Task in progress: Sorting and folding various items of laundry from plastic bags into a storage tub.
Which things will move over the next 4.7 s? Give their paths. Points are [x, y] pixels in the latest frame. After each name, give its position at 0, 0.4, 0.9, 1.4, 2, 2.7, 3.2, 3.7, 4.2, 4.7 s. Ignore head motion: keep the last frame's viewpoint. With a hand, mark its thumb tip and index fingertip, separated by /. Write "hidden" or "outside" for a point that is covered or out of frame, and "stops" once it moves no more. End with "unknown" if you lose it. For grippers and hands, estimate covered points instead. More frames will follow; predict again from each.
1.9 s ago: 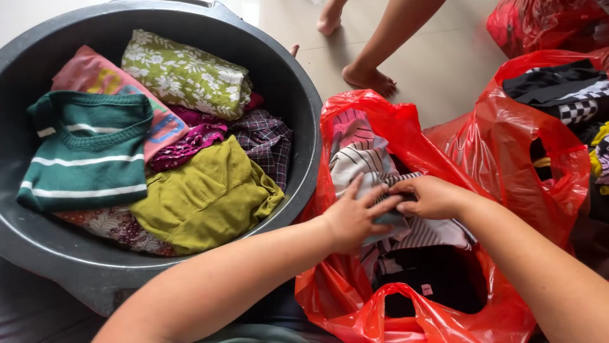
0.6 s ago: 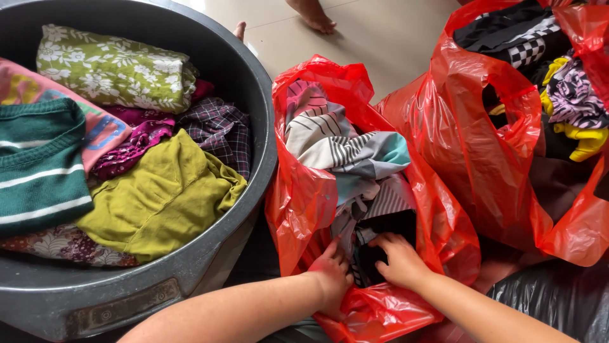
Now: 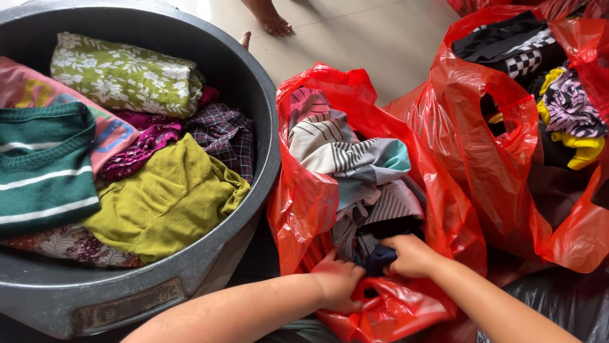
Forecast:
navy T-shirt with red flag print: [379, 259] [378, 208] [367, 250] [389, 231] [281, 172] [147, 157] [136, 148] [140, 158] [130, 157] [105, 156]
red plastic bag: [376, 210] [368, 206] [319, 143] stops
left hand: [359, 307]/[359, 273] [375, 240]/[378, 207] [376, 255]/[354, 247] [371, 263]/[364, 238] [224, 108]/[246, 107] [110, 160]/[80, 146] [60, 135]/[69, 147] [96, 147]/[84, 149] [78, 148]/[75, 130] [14, 121]/[51, 119]
right hand: [391, 272]/[387, 259] [376, 200]/[374, 185] [392, 250]/[394, 239] [400, 201]/[407, 201] [330, 162]/[308, 142] [144, 121]/[140, 103] [102, 234]/[71, 166] [161, 108]/[168, 89] [159, 120]/[168, 113] [148, 111]/[137, 76]

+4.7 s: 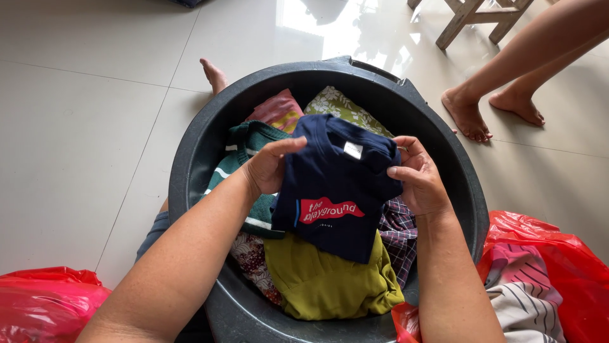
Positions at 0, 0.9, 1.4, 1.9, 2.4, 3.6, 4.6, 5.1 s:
navy T-shirt with red flag print: [335, 188] [326, 187] [332, 188] [342, 193] [342, 192] [339, 185] [338, 182] [398, 142]
left hand: [304, 141]/[317, 145] [312, 161]/[320, 146] [318, 163]/[327, 151] [334, 175]/[339, 160] [340, 175]/[342, 156] [316, 133]/[324, 145] [314, 124]/[316, 130] [267, 104]/[287, 96]
right hand: [387, 171]/[393, 142] [372, 175]/[371, 149] [380, 169]/[376, 163] [397, 175]/[391, 179] [426, 147]/[384, 132] [371, 179]/[368, 159] [348, 176]/[355, 156] [482, 98]/[466, 89]

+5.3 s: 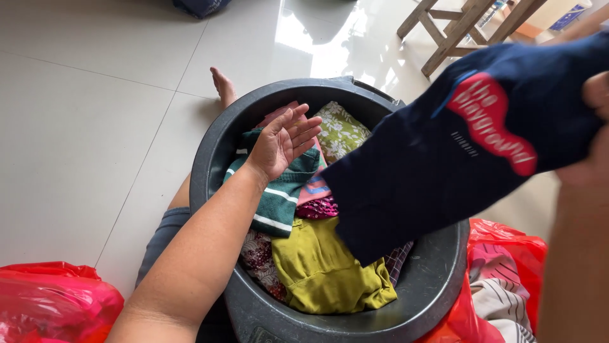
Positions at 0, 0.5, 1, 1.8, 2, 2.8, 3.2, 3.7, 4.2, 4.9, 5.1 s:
navy T-shirt with red flag print: [462, 143] [386, 153] [330, 173] [322, 183] [324, 183] [357, 182] [341, 196] [332, 192] stops
left hand: [287, 112]/[305, 107] [259, 96]/[298, 106] [267, 114]/[242, 77] [252, 161]/[240, 139] [247, 159]/[236, 136] [257, 150]/[253, 123] [245, 157]/[248, 136] [274, 192]/[268, 174] [276, 184]/[275, 168] [270, 196]/[272, 167] [270, 175]/[268, 167]
right hand: [582, 80]/[568, 73] [313, 126]/[323, 133] [264, 193]/[266, 130] [418, 177]/[410, 186] [417, 175]/[412, 184] [467, 174]/[462, 169] [497, 207]/[490, 207] [341, 198]/[329, 174] [348, 153]/[352, 154] [337, 132]/[340, 135] [342, 126]/[345, 122]

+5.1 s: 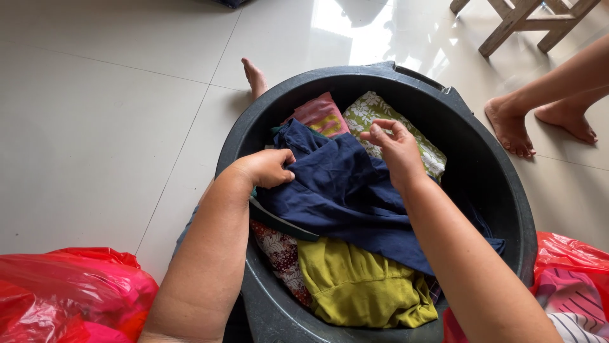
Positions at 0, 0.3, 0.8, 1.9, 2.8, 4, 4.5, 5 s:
left hand: [293, 177]/[291, 168] [292, 162]/[290, 165] [282, 190]/[275, 152] [292, 113]/[295, 119] [303, 147]/[293, 170] [315, 169]/[315, 153] [298, 171]/[294, 153] [299, 189]/[289, 155]
right hand: [371, 125]/[375, 121] [369, 169]/[384, 158] [364, 192]/[373, 176] [362, 182]/[374, 172] [352, 207]/[339, 199] [353, 200]/[358, 189] [356, 196]/[364, 189] [361, 195]/[366, 186]

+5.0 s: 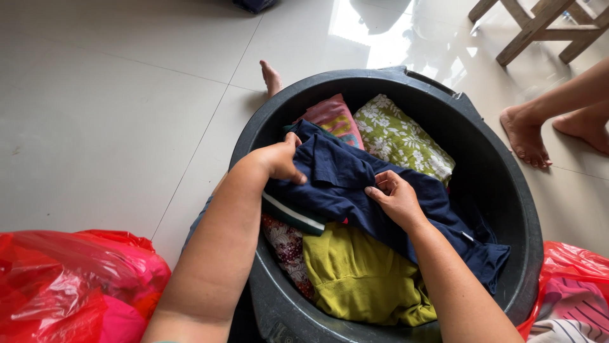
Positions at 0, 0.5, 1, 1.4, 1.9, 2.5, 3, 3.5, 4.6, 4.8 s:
navy T-shirt with red flag print: [373, 195] [373, 193] [367, 193] [367, 195] [372, 195] [373, 193] [377, 197] [377, 199] [366, 192] [320, 186]
left hand: [306, 183]/[298, 149] [296, 171]/[290, 136] [347, 211]/[342, 162] [345, 209]/[342, 159] [344, 208]/[341, 159] [345, 208]/[342, 159] [346, 209]/[342, 158] [360, 225]/[365, 183] [315, 107]/[340, 129] [276, 94]/[321, 127]
right hand: [367, 192]/[372, 183] [370, 205]/[372, 193] [377, 212]/[381, 198] [445, 223]/[448, 209] [475, 233]/[490, 219] [487, 217]/[495, 215] [504, 241]/[489, 215] [503, 246]/[471, 226] [411, 170]/[415, 128] [313, 150]/[324, 110]

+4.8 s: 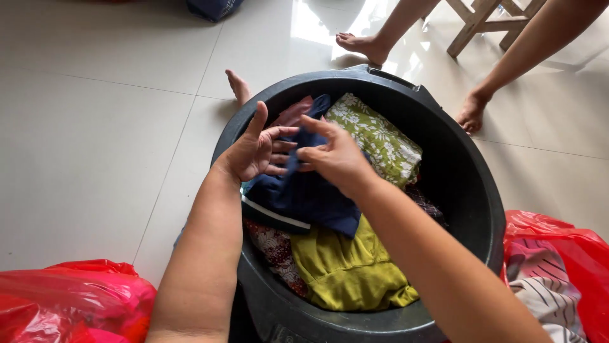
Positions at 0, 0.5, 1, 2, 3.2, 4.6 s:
navy T-shirt with red flag print: [309, 186] [312, 178] [316, 178] [313, 171] [313, 178] [353, 177]
left hand: [259, 101]/[303, 130] [289, 140]/[281, 138] [277, 140]/[273, 135] [302, 135]/[279, 114] [332, 171]/[303, 132] [361, 160]/[360, 162]
right hand: [300, 152]/[305, 113] [371, 159]/[374, 155] [381, 154]/[383, 153] [319, 182]/[332, 154] [358, 166]/[359, 171] [383, 169]/[389, 142]

